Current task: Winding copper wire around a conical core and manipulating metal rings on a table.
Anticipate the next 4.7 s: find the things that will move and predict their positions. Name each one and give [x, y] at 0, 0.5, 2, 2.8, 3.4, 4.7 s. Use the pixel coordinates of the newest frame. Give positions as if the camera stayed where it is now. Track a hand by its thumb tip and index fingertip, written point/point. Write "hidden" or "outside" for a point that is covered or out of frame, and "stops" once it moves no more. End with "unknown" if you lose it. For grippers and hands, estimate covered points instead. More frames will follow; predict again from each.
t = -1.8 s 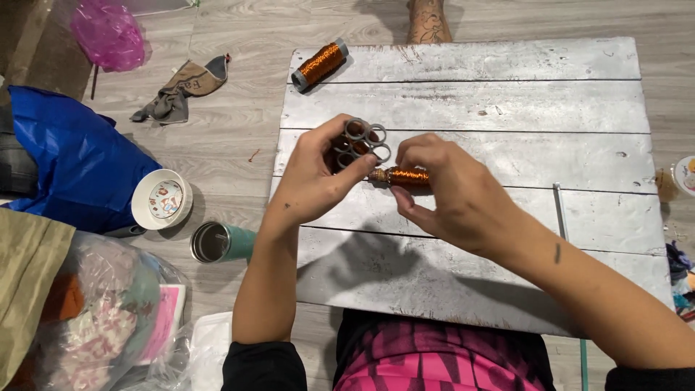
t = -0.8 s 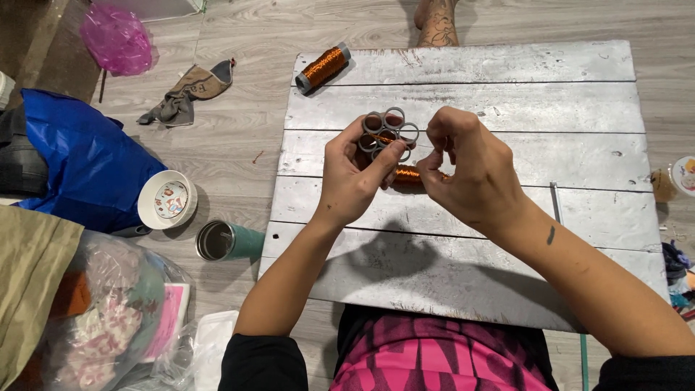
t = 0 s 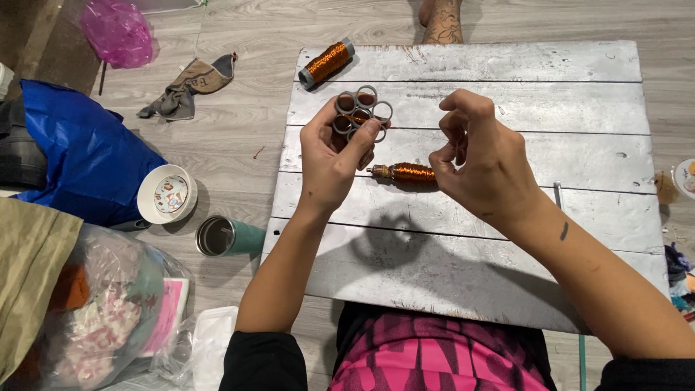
grey flower-shaped ring cluster with copper winding: [362, 114] [350, 111] [338, 106] [303, 88] [214, 74] [420, 174]
left hand: [370, 121]/[373, 105] [362, 116]/[361, 99] [351, 111]/[349, 98] [317, 95]/[314, 81] [229, 81]/[222, 69] [418, 181]/[429, 140]
right hand: [457, 142]/[448, 99] [457, 141]/[446, 96] [421, 144]/[430, 154] [471, 98]/[466, 106] [489, 87]/[483, 96] [454, 185]/[439, 187]

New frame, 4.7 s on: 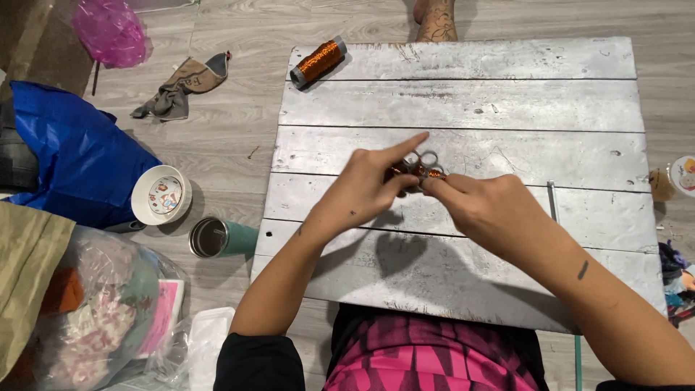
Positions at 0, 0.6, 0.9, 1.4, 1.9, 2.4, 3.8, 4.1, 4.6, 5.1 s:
grey flower-shaped ring cluster with copper winding: [417, 172] [439, 180] [428, 161] [430, 171] [426, 157] [435, 176] [417, 167] [410, 135] [418, 147] [434, 192]
conical bobbin of copper wire: [410, 172] [410, 172] [410, 172] [410, 172] [410, 172] [410, 172] [410, 172] [405, 176] [419, 178] [437, 168]
left hand: [415, 179]/[426, 137] [426, 188]/[434, 164] [418, 165]/[419, 142] [420, 177]/[429, 153] [418, 160]/[422, 137] [427, 185]/[436, 162] [409, 178]/[413, 149] [404, 143]/[401, 121] [411, 157]/[416, 139] [425, 202]/[435, 181]
right hand: [451, 182]/[436, 185] [473, 139]/[459, 146] [441, 179]/[439, 184] [478, 154]/[454, 157] [424, 204]/[418, 207] [478, 156]/[460, 150] [432, 135]/[424, 142] [425, 190]/[421, 198] [439, 193]/[432, 203] [460, 179]/[455, 180]

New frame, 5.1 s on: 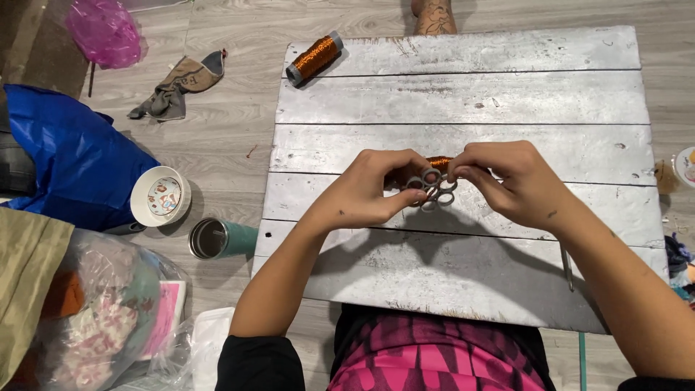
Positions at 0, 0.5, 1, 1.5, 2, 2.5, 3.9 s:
grey flower-shaped ring cluster with copper winding: [432, 189] [431, 184] [423, 153] [422, 172] [420, 195] [396, 141] [389, 130]
conical bobbin of copper wire: [434, 164] [433, 166] [432, 167] [486, 184] [541, 201] [565, 228] [549, 256]
left hand: [423, 200]/[433, 178] [424, 194]/[429, 174] [412, 158]/[420, 133] [413, 185]/[422, 164] [407, 201]/[416, 182] [389, 149]/[389, 131] [384, 144]/[384, 121]
right hand: [458, 175]/[453, 177] [442, 177]/[435, 188] [438, 187]/[431, 198] [471, 176]/[451, 165] [457, 108]/[448, 116] [434, 193]/[430, 199] [422, 179]/[415, 179]

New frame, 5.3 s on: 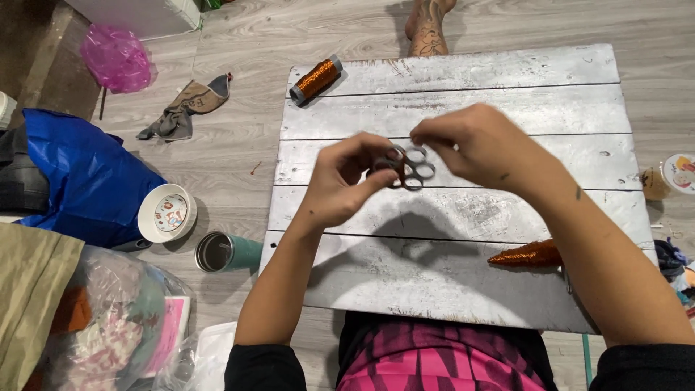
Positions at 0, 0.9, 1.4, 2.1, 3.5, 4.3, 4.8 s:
grey flower-shaped ring cluster with copper winding: [405, 167] [396, 152] [416, 177] [411, 170] [416, 175] [416, 174] [402, 147]
left hand: [401, 173]/[403, 151] [393, 158]/[388, 141] [407, 180]/[414, 166] [404, 174]/[408, 156] [412, 181]/[416, 162] [408, 185]/[412, 161] [396, 159]/[396, 135]
right hand: [425, 136]/[413, 140] [433, 174]/[423, 181] [449, 135]/[441, 138] [436, 128]/[421, 136] [441, 124]/[425, 131] [438, 134]/[429, 142] [434, 188]/[422, 189]

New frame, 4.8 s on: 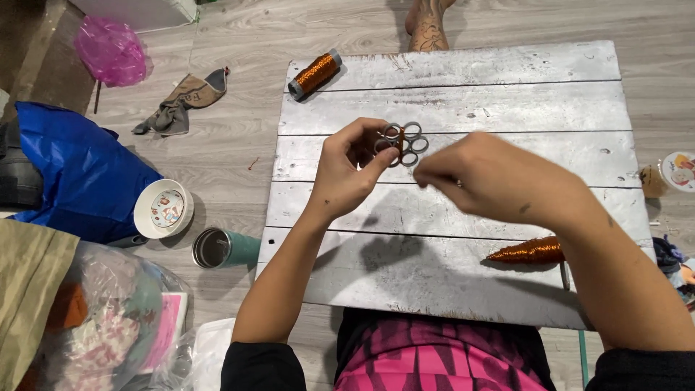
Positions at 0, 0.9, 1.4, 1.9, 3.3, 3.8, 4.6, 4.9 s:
grey flower-shaped ring cluster with copper winding: [401, 143] [406, 149] [395, 141] [408, 161] [396, 140] [400, 150] [400, 147] [404, 152]
conical bobbin of copper wire: [535, 252] [535, 252] [534, 246] [542, 239] [535, 249] stops
left hand: [395, 156]/[394, 131] [402, 156]/[401, 136] [392, 151]/[386, 130] [404, 169]/[406, 150] [392, 148]/[391, 129] [400, 159]/[395, 142] [392, 162]/[391, 135] [398, 166]/[400, 142]
right hand: [433, 185]/[420, 186] [437, 163]/[437, 177] [431, 160]/[419, 165] [425, 125]/[429, 134] [416, 200]/[422, 212] [429, 135]/[413, 132] [429, 164]/[422, 171] [448, 175]/[421, 167]

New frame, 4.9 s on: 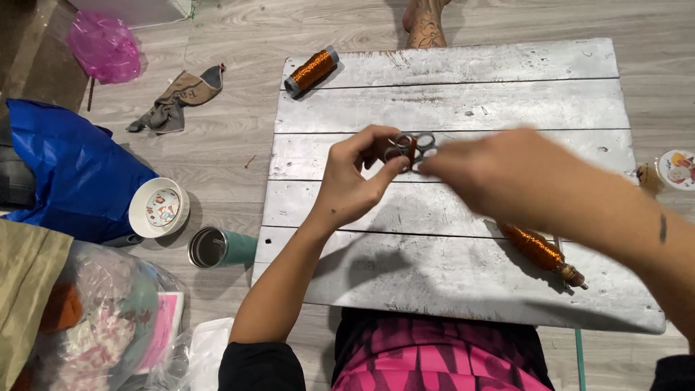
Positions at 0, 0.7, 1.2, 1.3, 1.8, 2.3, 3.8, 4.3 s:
grey flower-shaped ring cluster with copper winding: [409, 151] [416, 163] [417, 155] [416, 156] [403, 150] [409, 161] [407, 158] [400, 140]
conical bobbin of copper wire: [539, 250] [539, 250] [519, 267] [516, 276] [450, 267] [400, 262] [415, 264] [415, 264]
left hand: [403, 165]/[406, 141] [413, 172]/[413, 153] [409, 169]/[412, 148] [408, 169]/[410, 151] [397, 163]/[401, 143] [405, 174]/[407, 154] [406, 167]/[405, 145] [396, 149]/[393, 131]
right hand: [453, 176]/[427, 167] [434, 153]/[422, 159] [439, 175]/[429, 171] [443, 167]/[430, 162] [431, 127]/[426, 124] [438, 100]/[434, 98] [431, 137]/[421, 135] [438, 173]/[444, 184]

